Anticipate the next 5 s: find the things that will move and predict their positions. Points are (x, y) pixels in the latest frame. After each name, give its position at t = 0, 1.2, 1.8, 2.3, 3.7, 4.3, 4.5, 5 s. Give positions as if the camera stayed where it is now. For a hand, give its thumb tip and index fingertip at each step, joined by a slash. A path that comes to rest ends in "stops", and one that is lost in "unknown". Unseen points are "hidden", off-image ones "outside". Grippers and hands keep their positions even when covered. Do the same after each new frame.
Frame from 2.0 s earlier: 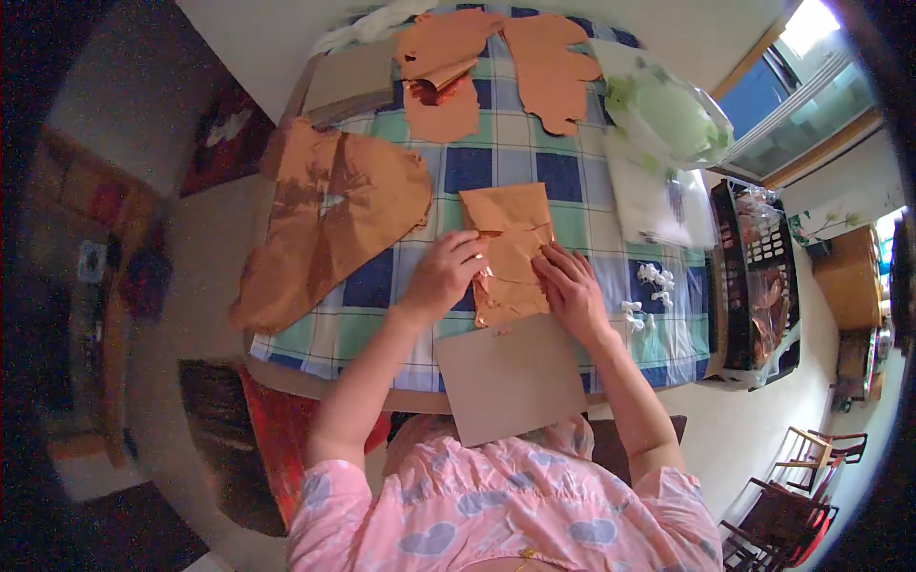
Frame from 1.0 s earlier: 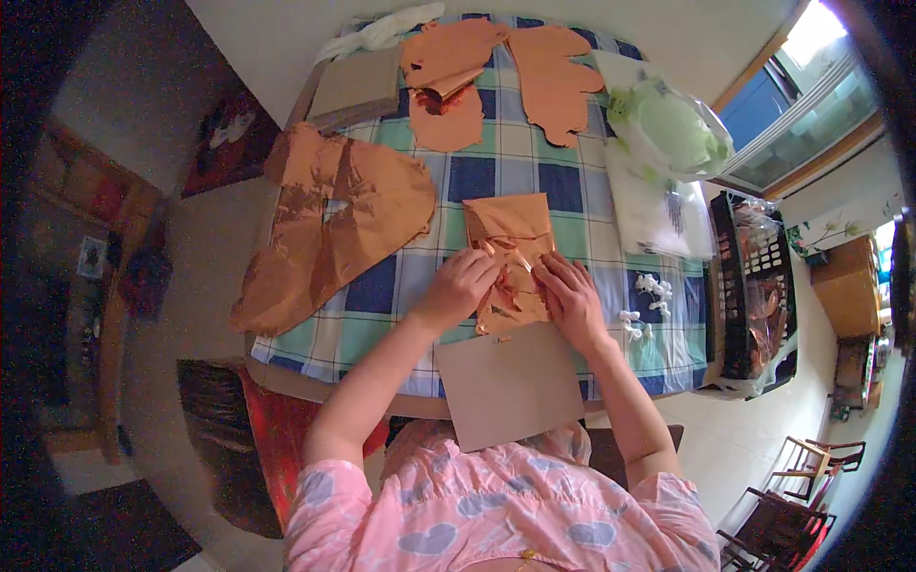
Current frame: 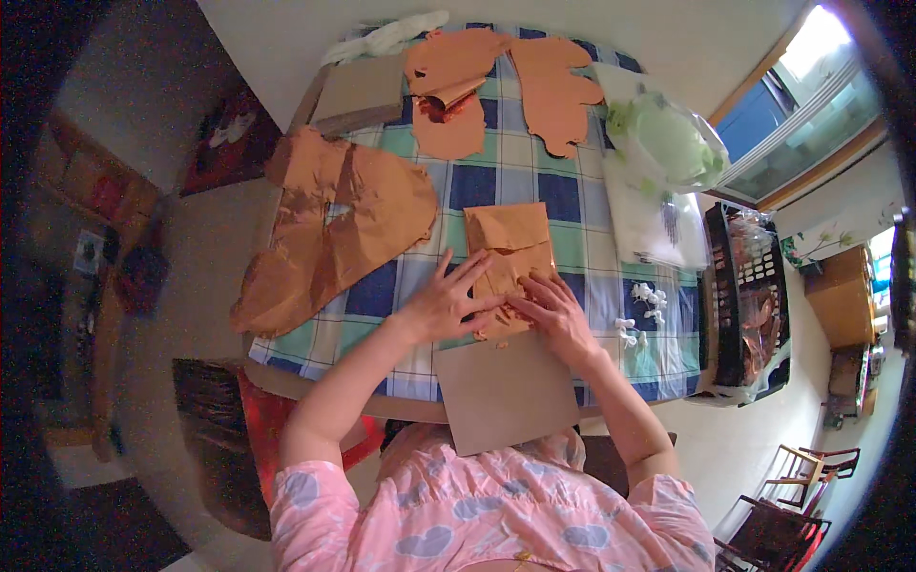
folded rose-gold foil balloon: (511, 266) (507, 240) (508, 243) (508, 243) (515, 239) (521, 238) (518, 237) (532, 272)
brown cardboard backing card: (508, 390) (503, 328) (509, 331) (509, 334) (513, 334) (506, 347) stops
left hand: (486, 317)/(501, 300) (476, 325)/(498, 282) (479, 312)/(489, 284) (495, 333)/(503, 304) (494, 266)/(481, 256) (495, 270)/(484, 265) (493, 270)/(483, 261) (488, 290)/(490, 274)
right hand: (536, 315)/(516, 295) (536, 319)/(536, 289) (523, 329)/(520, 296) (526, 333)/(521, 300) stops

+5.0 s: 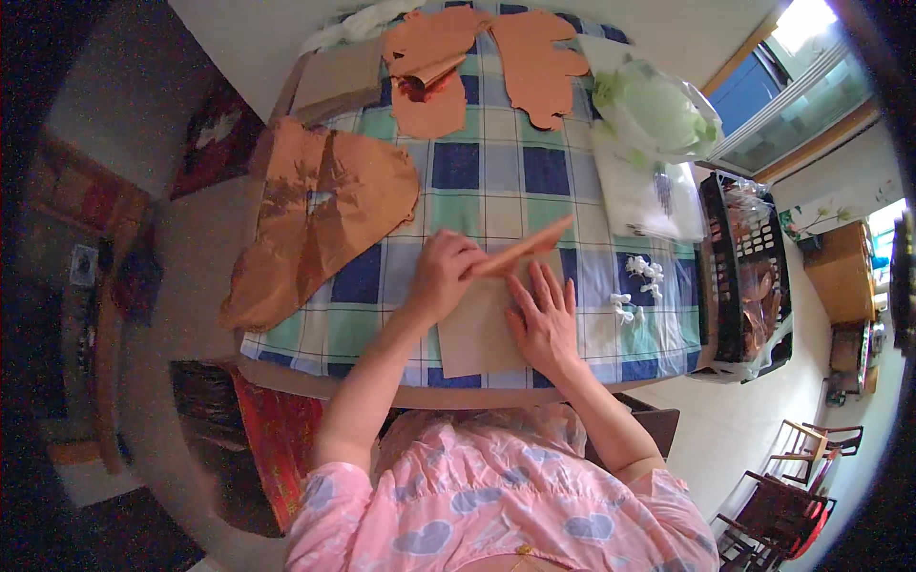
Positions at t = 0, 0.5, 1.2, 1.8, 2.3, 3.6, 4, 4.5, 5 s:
folded rose-gold foil balloon: (518, 249) (513, 291) (493, 301) (510, 301) (515, 296) (490, 295) stops
left hand: (474, 270)/(475, 254) (474, 283)/(481, 272) (448, 275)/(433, 267) (505, 279)/(502, 243) (494, 299)/(488, 256) (444, 277)/(443, 262) (462, 291)/(459, 291) (444, 262)/(440, 260) (468, 294)/(454, 274)
right hand: (512, 313)/(514, 279) (573, 292)/(566, 267) (506, 285)/(497, 254) (513, 292)/(504, 264) (392, 549)/(314, 521) (520, 278)/(517, 246) (517, 293)/(514, 249) (519, 288)/(513, 256) (516, 288)/(511, 257)

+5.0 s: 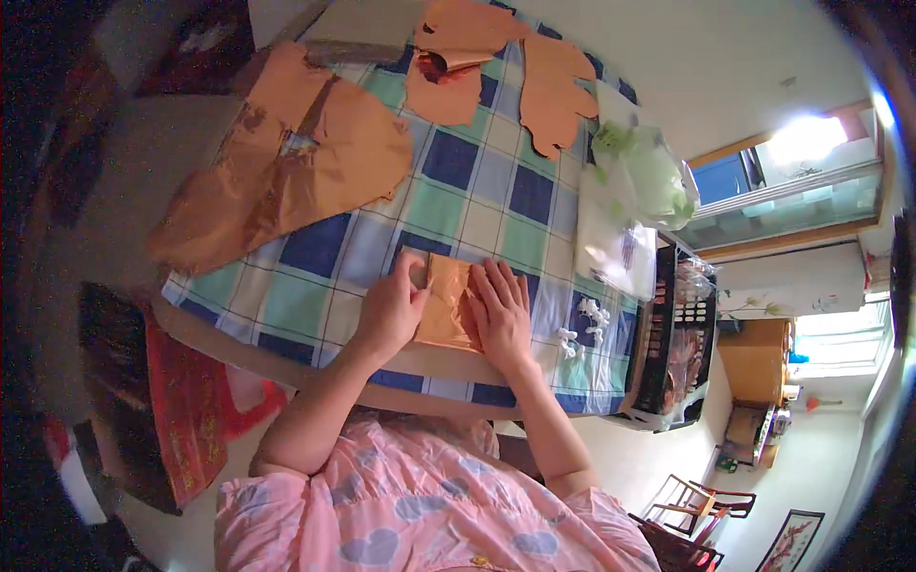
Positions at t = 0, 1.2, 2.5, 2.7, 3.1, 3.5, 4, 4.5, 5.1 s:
folded rose-gold foil balloon: (451, 303) (461, 304) (470, 305) (474, 305) (469, 299) (467, 282) stops
brown cardboard backing card: (441, 340) (441, 340) (629, 259) (545, 211) (470, 264) (464, 270) stops
left hand: (424, 292)/(416, 267) (460, 314)/(443, 258) (460, 313)/(439, 255) (457, 313)/(443, 258) (455, 310)/(437, 257) (468, 290)/(445, 238) (459, 275)/(437, 227) (461, 288)/(456, 238) (475, 299)/(482, 256)
right hand: (474, 299)/(478, 267) (479, 303)/(496, 268) (658, 326)/(656, 324) (580, 265)/(579, 265) (532, 299)/(533, 293) (480, 279)/(499, 247) stops

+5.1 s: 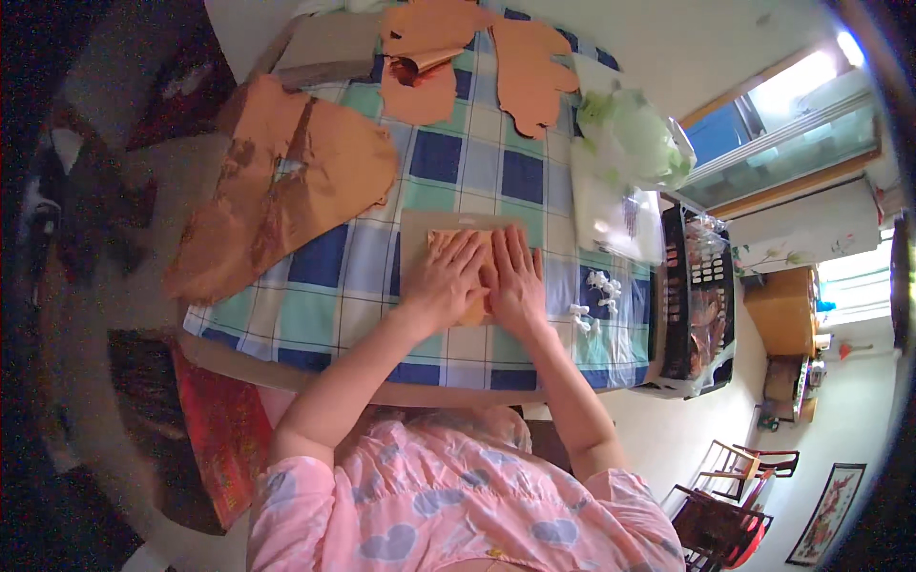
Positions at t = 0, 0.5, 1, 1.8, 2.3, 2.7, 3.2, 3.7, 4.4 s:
folded rose-gold foil balloon: (474, 276) (477, 271) (472, 268) (476, 257) (476, 260) (475, 258) (477, 257) (480, 258) (474, 270)
small white ribbon bundle: (578, 309) (578, 309) (578, 309) (578, 309) (584, 305) (509, 292) hidden hidden hidden
left hand: (483, 287)/(483, 244) (488, 313)/(493, 251) (474, 276)/(482, 249) (478, 279)/(485, 248) (477, 283)/(484, 250) (479, 281)/(484, 249) (477, 280)/(485, 247) (485, 288)/(489, 248) (484, 301)/(485, 247)

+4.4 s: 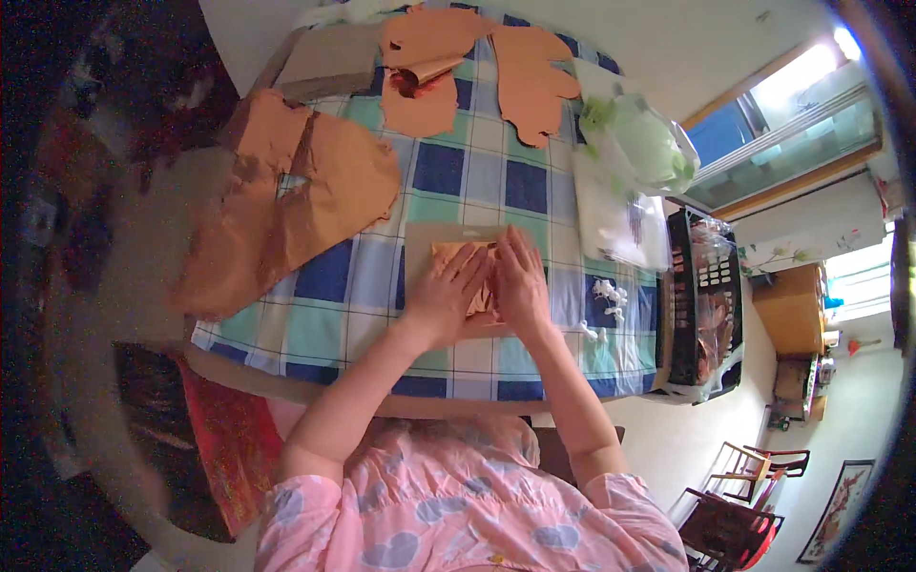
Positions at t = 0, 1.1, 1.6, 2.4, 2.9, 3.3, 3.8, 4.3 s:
folded rose-gold foil balloon: (477, 283) (478, 283) (474, 283) (479, 280) (500, 277) (530, 312) (572, 336) (497, 332)
brown cardboard backing card: (468, 279) (468, 279) (468, 279) (468, 279) (475, 280) (500, 325) (549, 352) (476, 338)
clear plastic packaging bag: hidden hidden (637, 225) (481, 193) (470, 200) (466, 214) (472, 215) (461, 227)
left hand: (487, 314)/(486, 260) (495, 304)/(495, 261) (492, 307)/(497, 270) (501, 305)/(499, 260) (507, 297)/(507, 254) (471, 249)/(473, 224) (479, 261)/(475, 251) (479, 271)/(479, 267)
right hand: (503, 267)/(500, 239) (557, 238)/(571, 217) (616, 224)/(618, 221) (531, 256)/(538, 257) (525, 272)/(526, 271) (564, 303)/(564, 309) (599, 331)/(597, 331) (530, 321)/(531, 316)

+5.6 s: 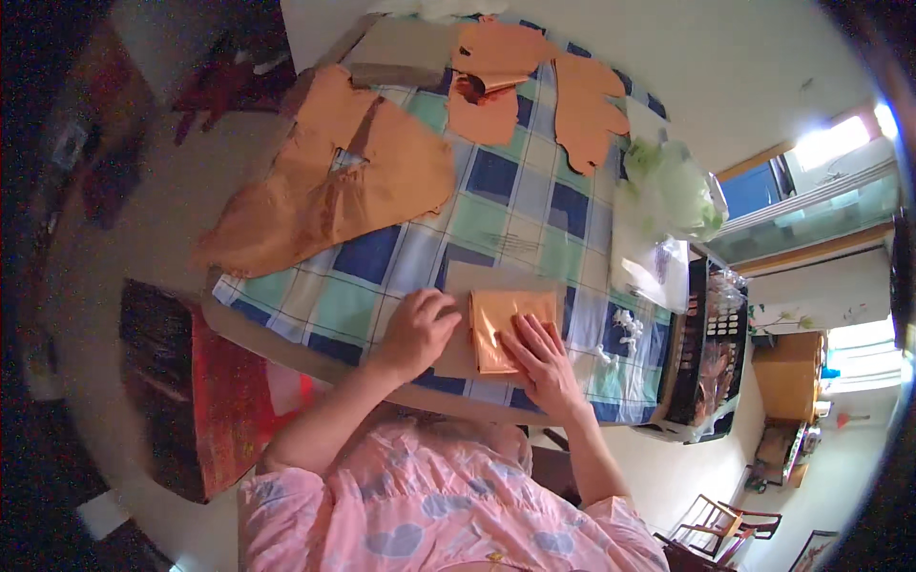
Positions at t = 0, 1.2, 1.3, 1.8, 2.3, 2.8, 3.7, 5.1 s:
folded rose-gold foil balloon: (512, 330) (500, 325) (499, 324) (501, 327) (501, 326) (506, 327) (510, 317) (515, 285)
brown cardboard backing card: (498, 323) (497, 318) (497, 318) (498, 321) (499, 320) (500, 322) (501, 316) (502, 288)
left hand: (452, 325)/(457, 314) (475, 340)/(481, 310) (477, 341)/(480, 310) (497, 341)/(499, 294) (496, 345)/(496, 295) (499, 347)/(497, 293) (500, 331)/(500, 284) (483, 253)/(503, 244)
right hand: (518, 368)/(505, 332) (504, 328)/(505, 291) (502, 327)/(504, 290) (503, 329)/(507, 293) (503, 328)/(507, 289) (516, 344)/(525, 303) (518, 383)/(508, 351) (536, 348)/(521, 315)

